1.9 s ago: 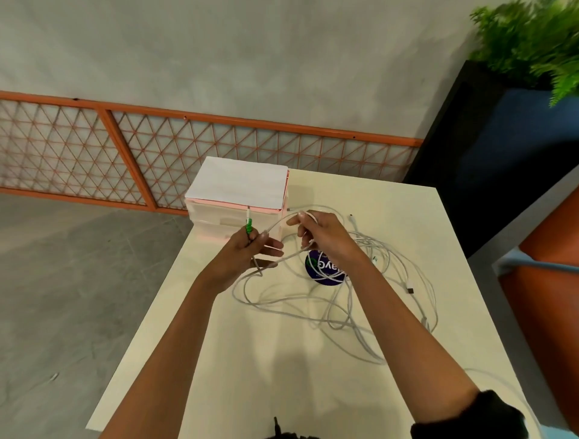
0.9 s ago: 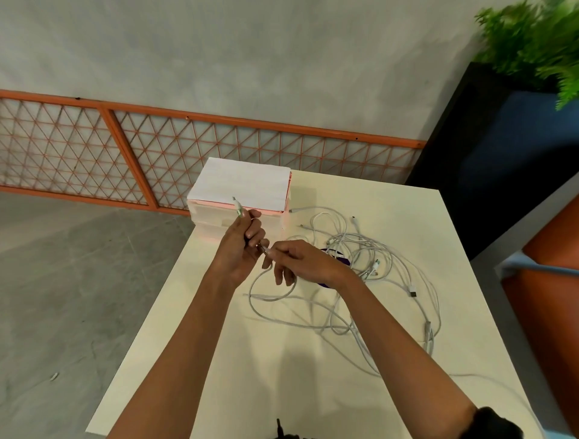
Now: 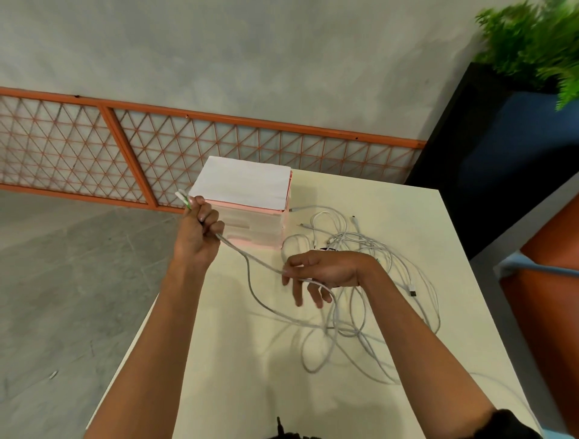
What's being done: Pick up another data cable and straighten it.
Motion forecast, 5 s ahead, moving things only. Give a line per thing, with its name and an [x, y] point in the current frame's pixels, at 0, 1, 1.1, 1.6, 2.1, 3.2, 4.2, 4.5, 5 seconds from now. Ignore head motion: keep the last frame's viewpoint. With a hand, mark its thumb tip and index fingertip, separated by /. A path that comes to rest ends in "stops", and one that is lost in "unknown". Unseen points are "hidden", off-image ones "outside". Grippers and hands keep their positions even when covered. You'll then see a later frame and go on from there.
grey data cables with green tag: [248, 258] [234, 254] [233, 260] [249, 279] [252, 321] [274, 255] [272, 273] [275, 273] [294, 336]
left hand: [197, 196]/[202, 204] [167, 181]/[166, 185] [152, 183]/[150, 188] [159, 223]/[156, 225] [228, 222]/[234, 231] [236, 216]/[238, 229] [190, 242]/[195, 252] [238, 274]/[238, 282] [302, 287]/[303, 300]
right hand: [282, 270]/[286, 285] [266, 282]/[277, 301] [275, 286]/[287, 306] [308, 301]/[326, 320] [307, 294]/[325, 312] [304, 285]/[313, 304] [354, 306]/[373, 326] [366, 308]/[372, 331] [328, 326]/[343, 352]

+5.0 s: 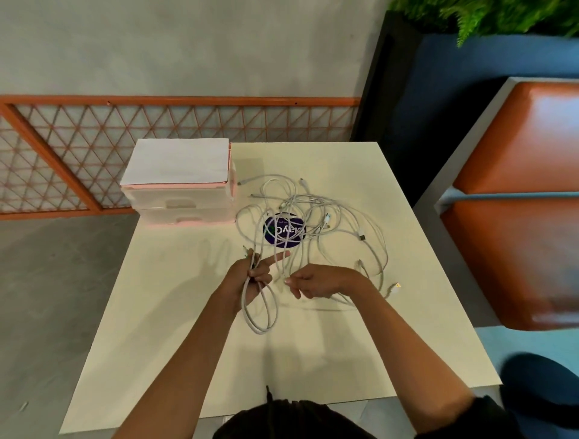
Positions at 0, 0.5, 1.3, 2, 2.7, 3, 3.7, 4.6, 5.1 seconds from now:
grey data cables with green tag: [253, 294] [253, 286] [269, 280] [217, 326] [215, 311] [214, 311] [222, 304] [220, 288] [225, 286]
grey data cable: [309, 215] [309, 215] [309, 215] [309, 215] [309, 215] [309, 215] [309, 215] [309, 215] [298, 197]
left hand: [256, 250]/[257, 261] [253, 258]/[253, 269] [218, 266]/[221, 269] [154, 247]/[164, 259] [148, 232]/[159, 244] [159, 229]/[169, 242] [181, 221]/[189, 234] [195, 213]/[201, 224] [202, 208]/[209, 220]
right hand: [283, 278]/[299, 297] [316, 290]/[330, 307] [399, 301]/[396, 308] [402, 297]/[403, 293] [291, 242]/[296, 244] [320, 234]/[317, 235] [342, 211]/[340, 210] [274, 200]/[268, 199] [271, 170]/[271, 169]

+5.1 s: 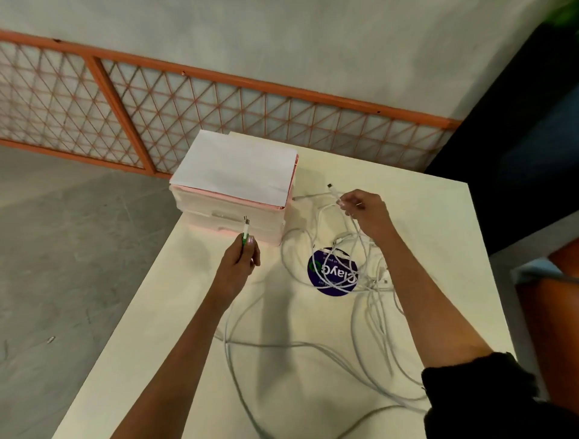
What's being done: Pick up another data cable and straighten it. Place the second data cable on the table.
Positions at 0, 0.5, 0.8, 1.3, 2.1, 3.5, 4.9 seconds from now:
grey data cables with green tag: [253, 345] [252, 359] [250, 363] [250, 368] [258, 349] [257, 323] [255, 359]
grey data cable: [364, 244] [391, 243] [389, 234] [361, 264] [336, 255] [289, 259] [294, 331]
left hand: [251, 237]/[255, 255] [266, 239]/[273, 261] [270, 240]/[278, 264] [286, 244]/[294, 263] [270, 226]/[286, 238] [250, 216]/[273, 229] [284, 240]/[289, 272]
right hand: [340, 205]/[341, 203] [399, 161]/[410, 160] [394, 159]/[407, 155] [351, 225]/[352, 224] [332, 254]/[339, 244] [309, 287]/[302, 275] [278, 214]/[279, 212]

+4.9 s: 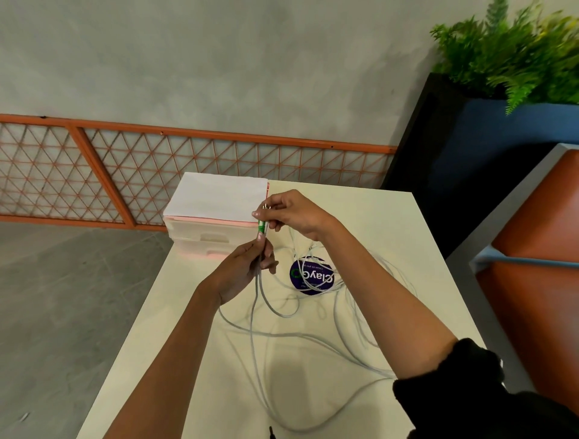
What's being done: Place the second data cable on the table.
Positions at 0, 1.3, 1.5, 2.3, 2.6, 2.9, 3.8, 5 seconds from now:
grey data cables with green tag: [252, 330] [262, 326] [263, 328] [237, 337] [236, 351] [241, 353] stops
grey data cable: [282, 314] [246, 335] [257, 341] [247, 263] [261, 265] [274, 280] [264, 230] [281, 233]
left hand: [263, 234]/[270, 257] [210, 210]/[221, 222] [201, 206]/[214, 219] [141, 214]/[155, 228] [181, 218]/[192, 234] [222, 217]/[231, 236] [226, 219]/[224, 238] [253, 233]/[262, 247]
right hand: [256, 216]/[257, 216] [240, 253]/[243, 275] [233, 260]/[233, 279] [328, 265]/[320, 274] [317, 190]/[316, 197] [287, 194]/[285, 200] [324, 244]/[319, 244] [294, 212]/[288, 218]

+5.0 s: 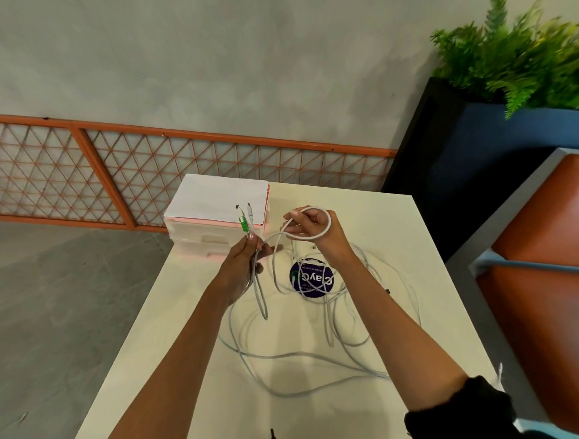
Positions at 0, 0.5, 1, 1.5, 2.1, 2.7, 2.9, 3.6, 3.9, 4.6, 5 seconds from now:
grey data cables with green tag: [242, 352] [244, 352] [238, 359] [237, 365] [241, 360] [245, 340] [260, 337] [245, 310] [245, 309] [256, 312] [252, 353]
grey data cable: [280, 235] [259, 276] [258, 273] [266, 320] [277, 368] [261, 340] [264, 342] [249, 310] [249, 308] [260, 310] [255, 344]
left hand: [253, 235]/[262, 249] [244, 226]/[252, 242] [235, 233]/[242, 250] [245, 252]/[245, 272] [217, 227]/[225, 246] [212, 214]/[221, 233] [207, 214]/[215, 231] [162, 216]/[171, 228] [149, 221]/[159, 232] [145, 241]/[149, 248] [215, 235]/[222, 248]
right hand: [294, 214]/[288, 220] [281, 255]/[270, 274] [266, 293]/[264, 298] [344, 342]/[340, 348] [375, 342]/[380, 347] [228, 279]/[230, 299] [227, 278]/[234, 301] [273, 359]/[295, 383] [289, 361]/[316, 373] [341, 359]/[368, 367] [327, 333]/[347, 349]

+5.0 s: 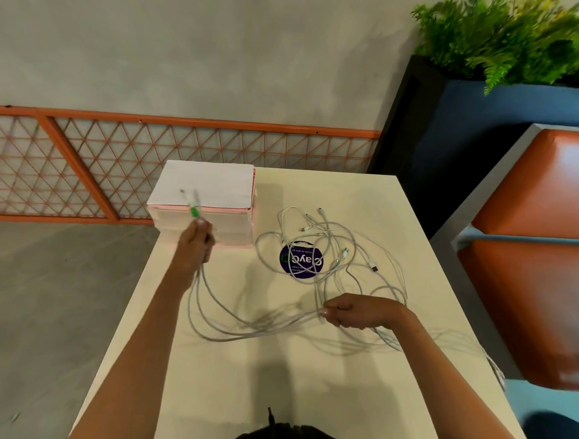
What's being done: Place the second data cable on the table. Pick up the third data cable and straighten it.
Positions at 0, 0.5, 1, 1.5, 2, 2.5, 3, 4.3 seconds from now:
grey data cables with green tag: [246, 332] [270, 310] [278, 274] [271, 287] [273, 293] [275, 294] [277, 296] [305, 314]
grey data cable: [249, 324] [273, 310] [299, 274] [303, 275] [301, 263] [298, 287] [296, 290] [310, 315]
left hand: [201, 220]/[209, 232] [293, 259]/[290, 279] [262, 244]/[257, 261] [237, 250]/[233, 270] [241, 256]/[235, 276] [246, 259]/[239, 278] [250, 260]/[242, 279] [252, 280]/[245, 298]
right hand: [319, 309]/[338, 322] [293, 291]/[307, 307] [319, 301]/[320, 297] [345, 281]/[361, 298] [356, 247]/[360, 255] [365, 294]/[369, 303] [325, 332]/[336, 295] [364, 314]/[379, 344]

